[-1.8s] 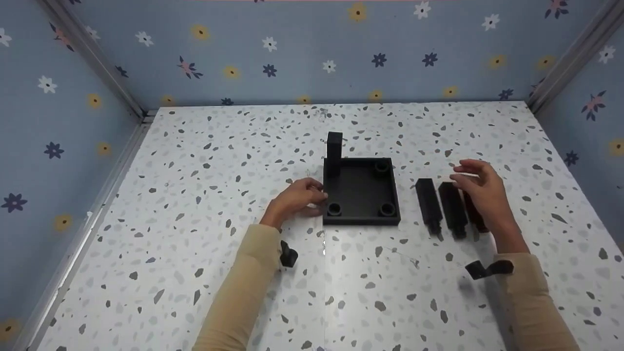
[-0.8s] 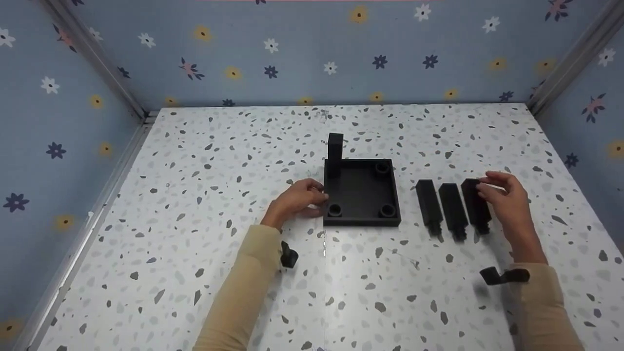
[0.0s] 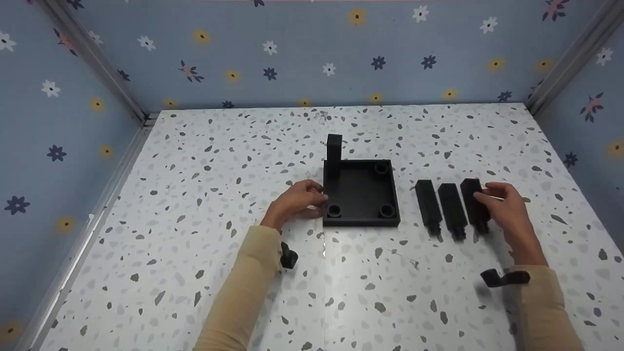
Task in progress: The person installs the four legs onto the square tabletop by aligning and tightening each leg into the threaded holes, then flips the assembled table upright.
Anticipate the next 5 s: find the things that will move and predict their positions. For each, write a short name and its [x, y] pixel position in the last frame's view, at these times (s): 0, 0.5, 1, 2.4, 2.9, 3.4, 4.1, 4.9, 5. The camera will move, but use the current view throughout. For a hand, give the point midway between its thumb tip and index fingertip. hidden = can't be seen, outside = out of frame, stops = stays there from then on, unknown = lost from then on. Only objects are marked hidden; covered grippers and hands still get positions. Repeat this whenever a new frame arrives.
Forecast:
black square table leg: [475, 205] [475, 205] [478, 203] [478, 183] [470, 175] [456, 167] [433, 156] [408, 151] [406, 150]
right hand: [473, 183] [468, 185] [475, 183] [479, 163] [472, 156] [460, 150] [436, 142] [410, 138] [407, 138]

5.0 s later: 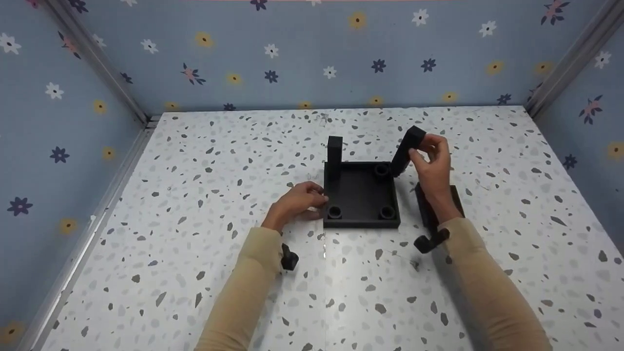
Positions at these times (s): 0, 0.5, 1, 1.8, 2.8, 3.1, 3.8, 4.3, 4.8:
black square table leg: [406, 152] [394, 150] [389, 150] [387, 152] stops
right hand: [407, 140] [396, 138] [389, 139] [390, 134] [387, 131] [386, 134] [393, 131] [385, 128] [383, 131]

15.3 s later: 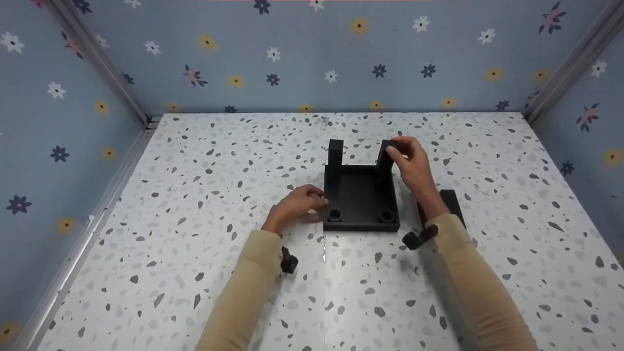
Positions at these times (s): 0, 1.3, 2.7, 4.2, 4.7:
right hand: [383, 139] [384, 139] [412, 147] [451, 175] [445, 183]

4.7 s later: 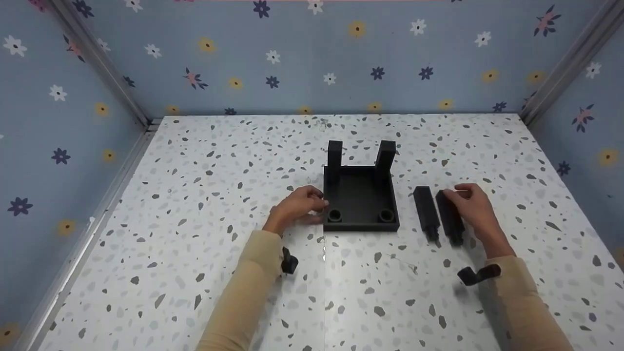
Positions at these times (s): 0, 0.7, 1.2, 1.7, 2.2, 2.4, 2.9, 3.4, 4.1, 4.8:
black square table leg: [449, 216] [451, 215] [449, 209] [447, 199] [431, 191] [423, 189] [401, 186] [380, 185] [348, 190] [335, 197]
right hand: [443, 183] [441, 187] [447, 177] [446, 169] [431, 161] [425, 161] [402, 160] [380, 161] [350, 170] [335, 178]

